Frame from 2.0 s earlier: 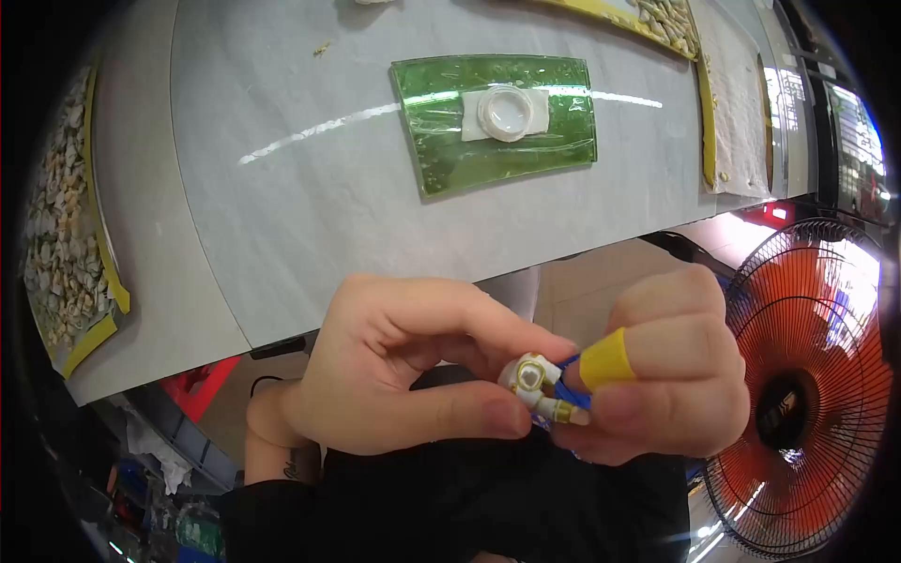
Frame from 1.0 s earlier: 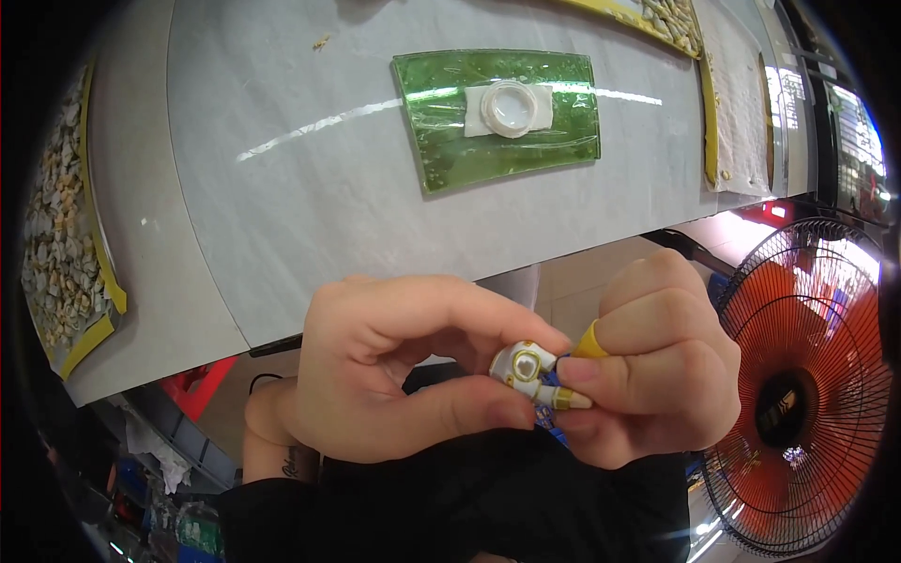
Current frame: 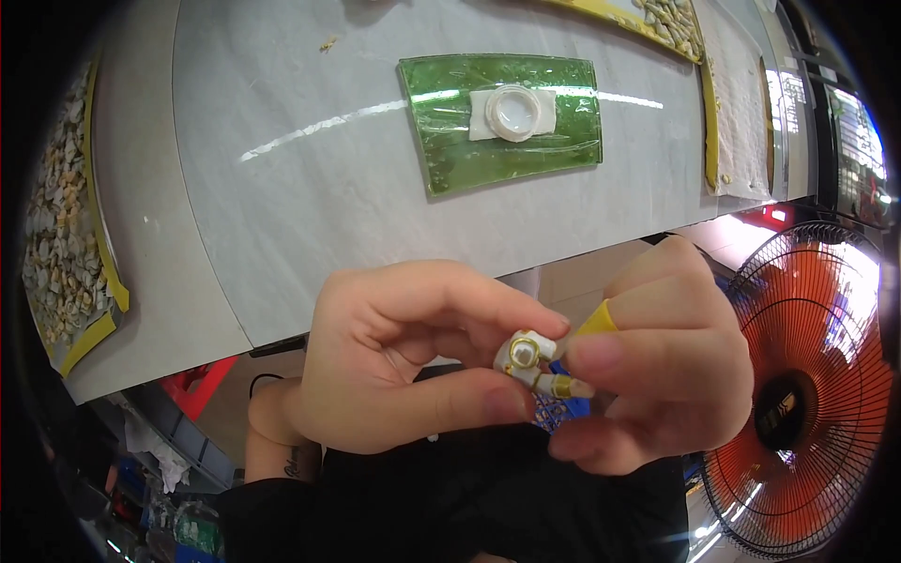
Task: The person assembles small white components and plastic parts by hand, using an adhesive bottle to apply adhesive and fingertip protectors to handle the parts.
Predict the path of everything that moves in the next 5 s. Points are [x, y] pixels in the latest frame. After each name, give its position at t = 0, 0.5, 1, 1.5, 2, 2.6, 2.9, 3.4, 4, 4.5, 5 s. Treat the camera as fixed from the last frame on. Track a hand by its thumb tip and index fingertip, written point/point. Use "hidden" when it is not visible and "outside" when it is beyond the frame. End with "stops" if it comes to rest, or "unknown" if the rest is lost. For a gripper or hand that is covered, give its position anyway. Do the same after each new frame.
white and gold figurine torso: [524, 353] [476, 337] [345, 316] [389, 312] [464, 350] [499, 359] [491, 351] [498, 344] [502, 373] [505, 380] [509, 375]
white and gold figurine arm: [562, 386] [523, 366] [631, 167] [524, 111] [600, 246] [533, 359] [519, 355] [524, 370] [530, 388] [533, 398] [547, 401]
left hand: [509, 418]/[556, 331] [527, 457]/[490, 301] [310, 419]/[378, 206] [354, 379]/[426, 248] [415, 392]/[493, 305] [463, 373]/[516, 342] [453, 371]/[496, 348] [473, 370]/[507, 350] [535, 442]/[495, 344] [521, 412]/[501, 335] [522, 421]/[543, 338]
right hand: [538, 436]/[584, 360] [475, 365]/[557, 384] [643, 172]/[654, 159] [561, 101]/[555, 97] [641, 218]/[632, 190] [568, 351]/[581, 305] [520, 362]/[566, 324] [494, 350]/[557, 346] [523, 374]/[567, 382] [516, 404]/[562, 405] [543, 429]/[595, 372]

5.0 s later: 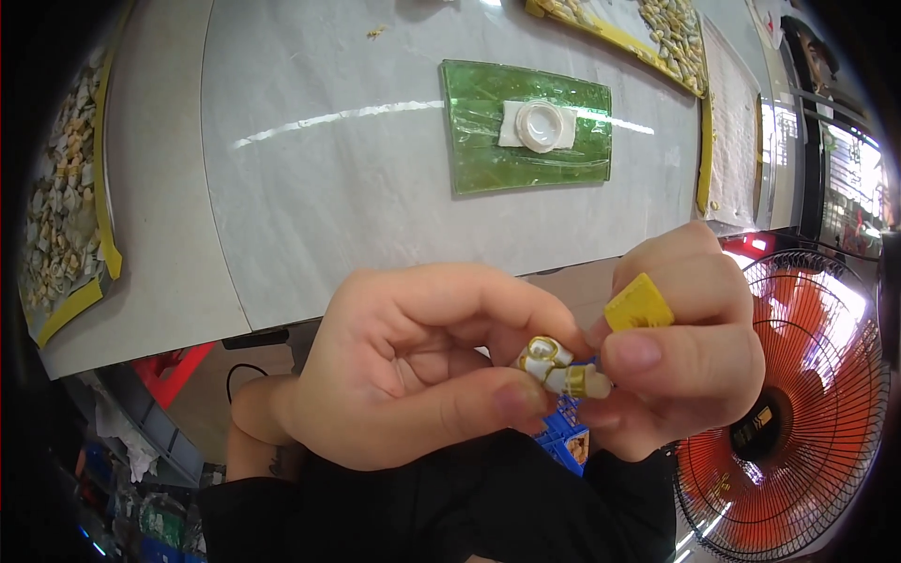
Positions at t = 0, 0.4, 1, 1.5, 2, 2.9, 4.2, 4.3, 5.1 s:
white and gold figurine torso: [542, 358] [553, 370] [547, 349] [543, 347] [542, 355] [543, 343] [442, 342] [445, 340] [491, 340]
white and gold figurine arm: [577, 381] [582, 394] [548, 303] [544, 295] [538, 296] [536, 292] [423, 333] [420, 327] [512, 327]
white and gold figurine arm: hidden hidden hidden hidden hidden hidden [544, 134] [541, 134] [552, 339]
left hand: [571, 391]/[564, 329] [585, 397]/[571, 340] [511, 309]/[567, 331] [486, 329]/[547, 306] [499, 330]/[548, 314] [514, 314]/[543, 327] [391, 382]/[469, 281] [394, 380]/[473, 284] [465, 370]/[514, 282]
right hand: [563, 414]/[629, 349] [566, 415]/[629, 356] [743, 228]/[752, 191] [722, 197]/[723, 181] [716, 198]/[720, 185] [735, 187]/[737, 176] [578, 137]/[574, 132] [577, 135]/[573, 130] [513, 385]/[590, 343]

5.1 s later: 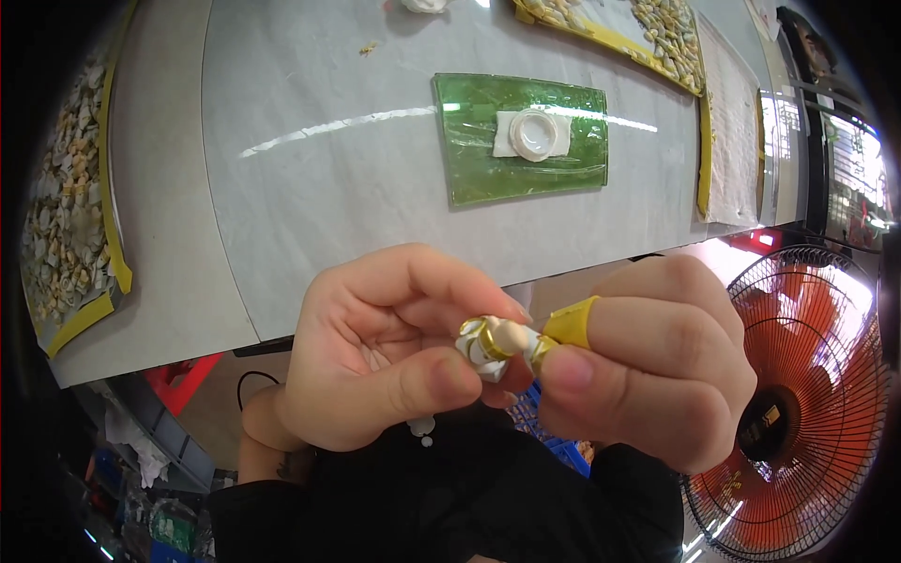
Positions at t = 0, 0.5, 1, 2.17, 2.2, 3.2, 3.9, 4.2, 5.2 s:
white and gold figurine torso: [481, 350] [489, 380] hidden [509, 374] [506, 373] [496, 372] [487, 331] [464, 340] hidden
white and gold figurine arm: [501, 338] [525, 403] [537, 429] [497, 398] [495, 400] [483, 386] [467, 327] [438, 337] hidden
white and gold figurine arm: [538, 350] [531, 364] hidden [529, 395] [528, 395] [518, 391] [501, 348] [482, 358] hidden
left hand: [455, 380]/[504, 293] [491, 411]/[474, 321] [420, 381]/[510, 375] [524, 430]/[482, 332] [524, 426]/[480, 332] [509, 401]/[491, 339] [492, 372]/[489, 304] [498, 395]/[427, 270] unknown
right hand: [502, 394]/[573, 355] [512, 372]/[573, 367] [533, 371]/[575, 386] [503, 366]/[536, 341] [507, 376]/[538, 344] [513, 385]/[525, 377] [510, 361]/[525, 350] [629, 528]/[679, 508] [681, 387]/[713, 284]

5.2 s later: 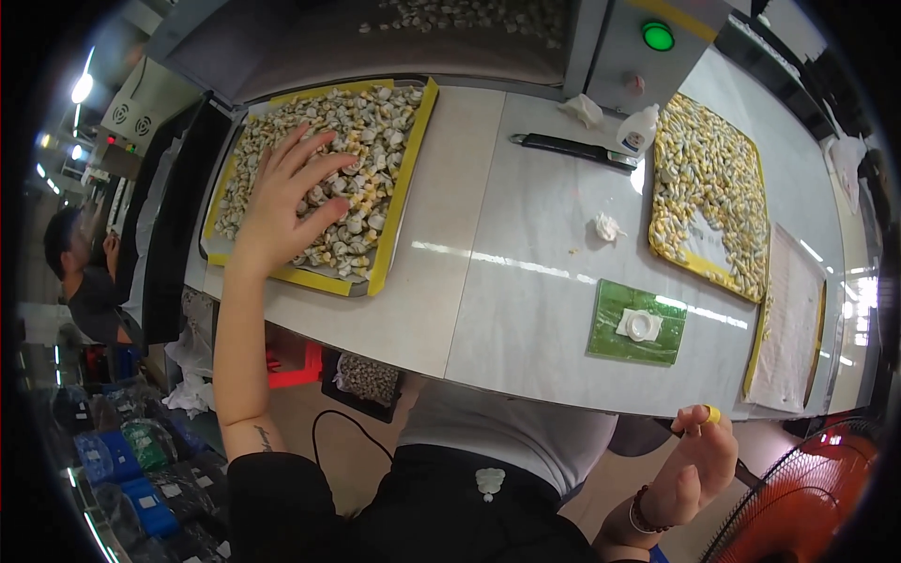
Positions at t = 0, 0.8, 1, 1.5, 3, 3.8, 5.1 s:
small white adhesive bottle: [638, 132] [638, 132] [638, 132] [638, 132] [683, 348] [692, 256] [640, 125]
white and gold figurine torso: hidden hidden hidden hidden [542, 443] [542, 441] [540, 410]
left hand: [327, 187]/[335, 150] [245, 83]/[250, 76] [357, 34]/[359, 16] [382, 39]/[397, 32] [520, 458]/[553, 436] [523, 451]/[551, 433] [520, 404]/[550, 402]
right hand: [684, 486]/[716, 419] [699, 447]/[707, 417] [687, 445]/[694, 419] [736, 352]/[755, 309] [669, 367]/[692, 344] [682, 271]/[693, 255] [726, 245]/[731, 231]

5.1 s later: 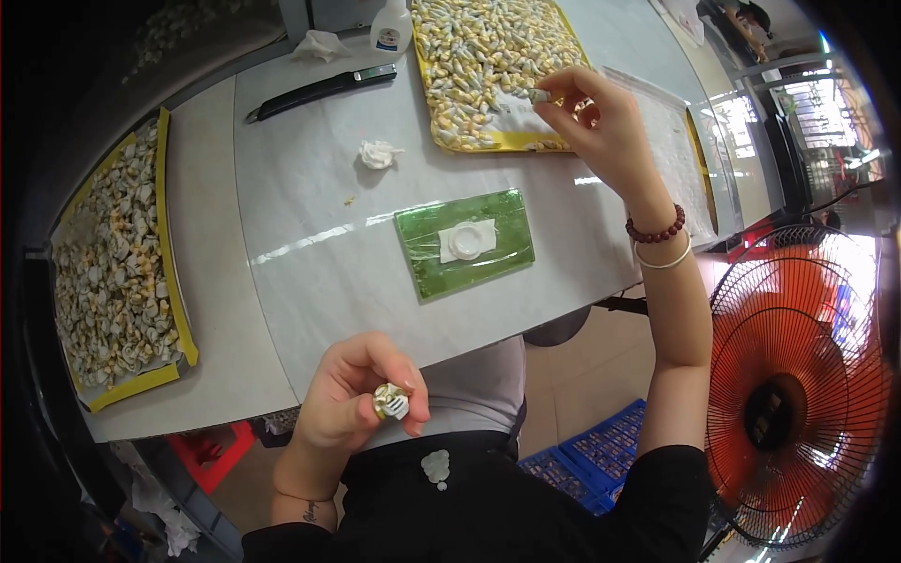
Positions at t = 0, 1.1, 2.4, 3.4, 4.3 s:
white and gold figurine torso: [391, 403] [414, 384] hidden hidden hidden
white and gold figurine torso with arm: [542, 96] [468, 379] [470, 405] [487, 411] [463, 404]
white and gold figurine arm: hidden hidden [498, 406] [500, 391] [561, 300]
left hand: [359, 413]/[402, 383] [489, 420]/[456, 349] [493, 416]/[471, 382] [508, 419]/[470, 397] [473, 415]/[473, 399]
right hand: [547, 109]/[547, 91] [476, 385]/[486, 372] [500, 423]/[493, 381] [509, 408]/[493, 385] [585, 281]/[553, 289]

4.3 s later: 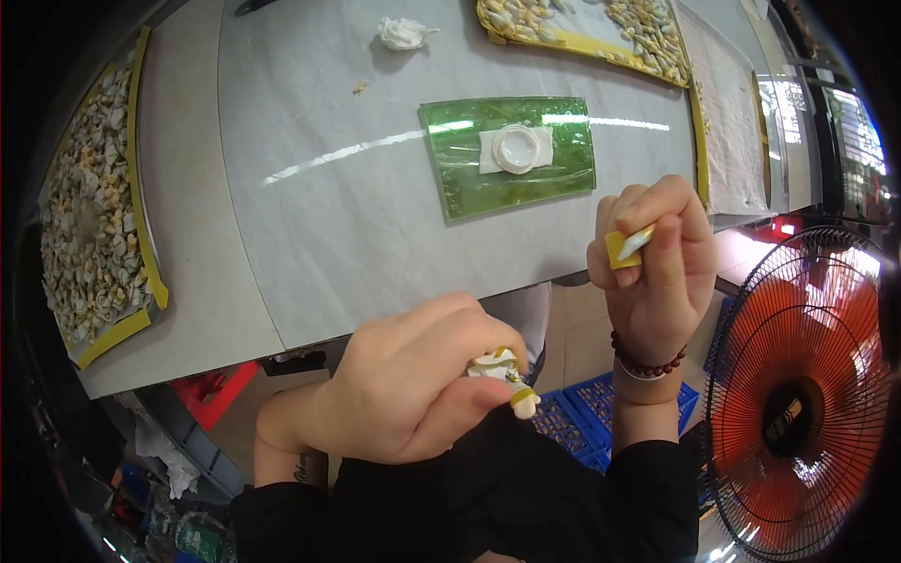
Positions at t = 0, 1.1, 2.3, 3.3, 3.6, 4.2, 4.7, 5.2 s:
white and gold figurine torso: hidden [384, 346] [374, 332] [411, 350] [415, 350] [433, 355] [434, 354] hidden
white and gold figurine torso with arm: [496, 370] [442, 347] [440, 333] [472, 372] [481, 373] [501, 372] hidden hidden
white and gold figurine arm: [635, 242] [535, 151] [526, 153] [492, 347] [493, 352] [509, 364] [503, 355] hidden
left hand: [512, 394]/[505, 360] [417, 356]/[478, 304] [395, 345]/[456, 294] [439, 350]/[481, 360] [454, 356]/[485, 363] [489, 360]/[507, 360] [494, 358]/[511, 357] [455, 361]/[481, 342]
right hand: [670, 224]/[626, 226] [565, 155]/[556, 143] [560, 156]/[548, 154] [506, 345]/[535, 325] [510, 346]/[548, 331] [533, 369]/[569, 342] [535, 369]/[561, 343] [531, 390]/[531, 357]

